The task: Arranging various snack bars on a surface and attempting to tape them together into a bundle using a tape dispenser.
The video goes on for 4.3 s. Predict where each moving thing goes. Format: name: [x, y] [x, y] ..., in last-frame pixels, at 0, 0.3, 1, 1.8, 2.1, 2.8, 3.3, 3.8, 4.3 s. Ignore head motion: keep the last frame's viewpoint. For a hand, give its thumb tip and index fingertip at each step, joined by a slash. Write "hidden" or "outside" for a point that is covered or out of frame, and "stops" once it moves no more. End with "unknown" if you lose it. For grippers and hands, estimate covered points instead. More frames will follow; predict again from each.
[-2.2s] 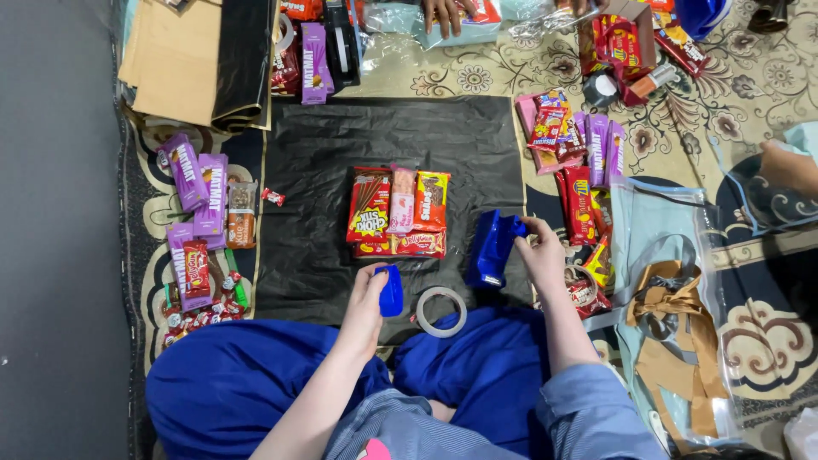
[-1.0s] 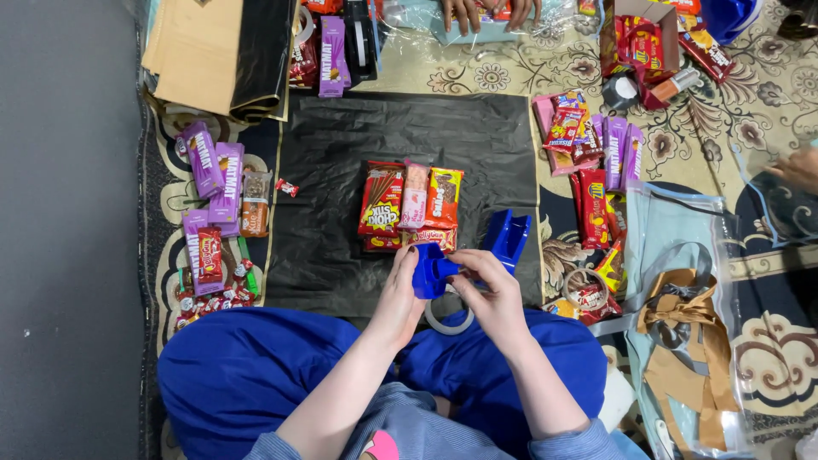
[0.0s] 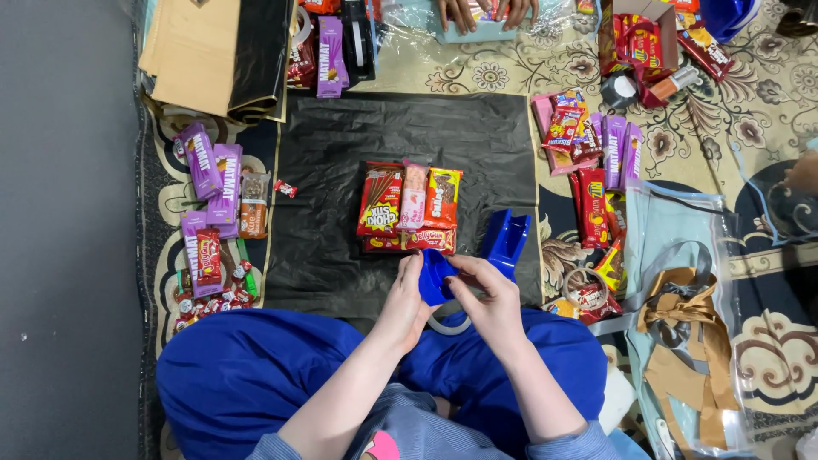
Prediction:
blue plastic tape spool hub: [435, 276] [433, 276] [434, 279] [414, 262] [420, 260] [437, 261] [439, 262] [452, 270] [448, 278]
roll of clear tape: [449, 317] [449, 317] [449, 317] [450, 308] [466, 284] [454, 259] [453, 255] [454, 258] [451, 267]
left hand: [419, 249]/[431, 251] [419, 249]/[431, 246] [434, 265]/[440, 251] [405, 240]/[412, 228] [409, 245]/[415, 237] [434, 252]/[432, 231] [446, 260]/[414, 233] [441, 257]/[437, 230] [451, 262]/[439, 240]
right hand: [449, 279]/[448, 262] [447, 285]/[453, 271] [438, 294]/[444, 275] [442, 327]/[443, 320] [475, 297]/[471, 288] [462, 293]/[460, 281] [443, 306]/[465, 278] [473, 288]/[484, 259] [471, 281]/[475, 266]

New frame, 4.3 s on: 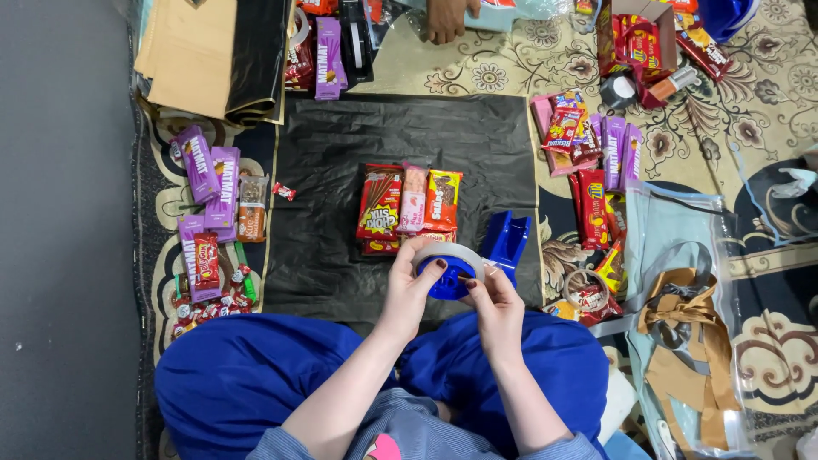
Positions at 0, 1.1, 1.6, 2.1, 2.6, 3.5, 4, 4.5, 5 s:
blue plastic tape spool hub: [447, 277] [459, 279] [466, 284] [461, 282] [481, 268] [524, 220] stops
roll of clear tape: [450, 266] [461, 271] [467, 275] [462, 277] [482, 268] [531, 220] [527, 226] stops
left hand: [450, 261]/[438, 239] [456, 272]/[458, 246] [462, 270]/[465, 252] [453, 264]/[454, 251] [457, 273]/[451, 248] [445, 332]/[445, 298] stops
right hand: [470, 280]/[474, 265] [470, 305]/[482, 274] [484, 293]/[497, 287] [471, 298]/[484, 285] [493, 292]/[502, 291] [517, 238]/[530, 245] [529, 241]/[549, 234] [528, 249]/[530, 243] [528, 272]/[530, 268]

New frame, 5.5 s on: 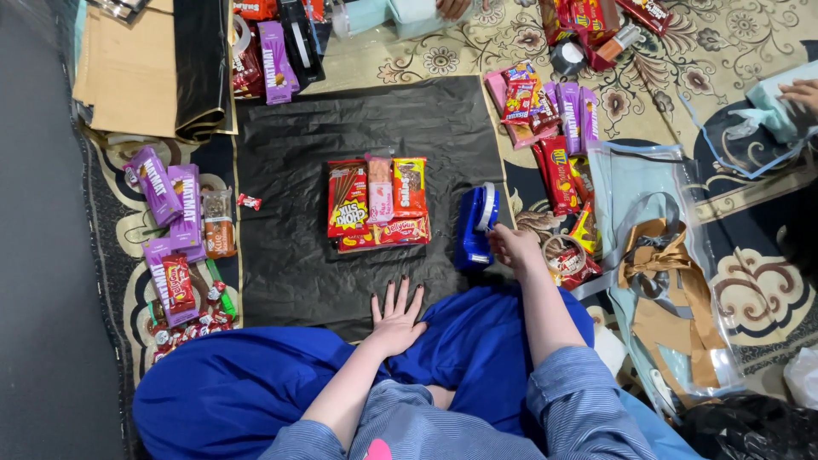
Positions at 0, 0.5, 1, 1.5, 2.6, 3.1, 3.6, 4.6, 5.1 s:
blue plastic tape spool hub: [481, 207] [481, 207] [481, 207] [481, 207] [481, 207] [481, 207] [481, 207] [484, 204] [531, 124]
roll of clear tape: [486, 207] [486, 207] [486, 207] [486, 207] [486, 207] [486, 207] [486, 207] [489, 204] [538, 124]
blue tape dispenser: [476, 227] [476, 227] [476, 227] [476, 227] [476, 227] [476, 227] [476, 227] [479, 219] [521, 143]
right hand: [496, 226]/[491, 234] [498, 249]/[498, 243] [484, 290]/[485, 290] [486, 284]/[481, 286] [482, 237]/[486, 241] [488, 258]/[489, 255] [483, 269]/[487, 269] [458, 253]/[487, 265] [511, 174]/[532, 194]

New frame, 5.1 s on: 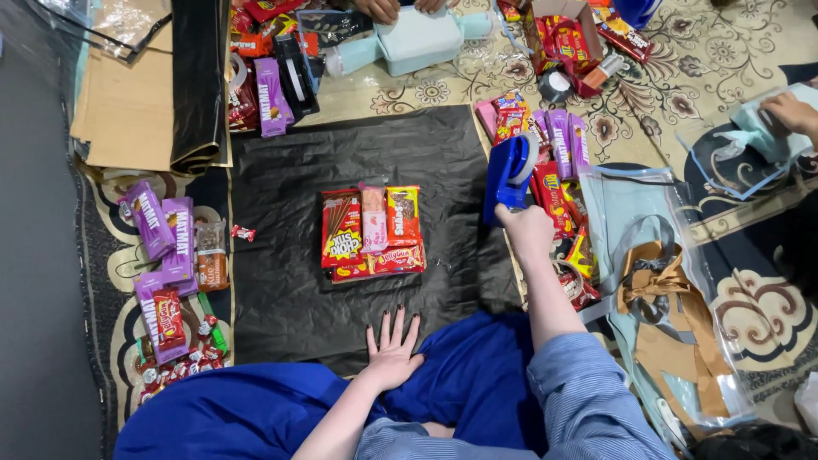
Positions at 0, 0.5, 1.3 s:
blue plastic tape spool hub: [518, 160] [496, 163] [496, 163]
roll of clear tape: [524, 160] [501, 163] [501, 163]
blue tape dispenser: [509, 179] [491, 183] [491, 183]
right hand: [501, 209]/[523, 227] [511, 221]/[504, 223] [504, 217]/[502, 224]

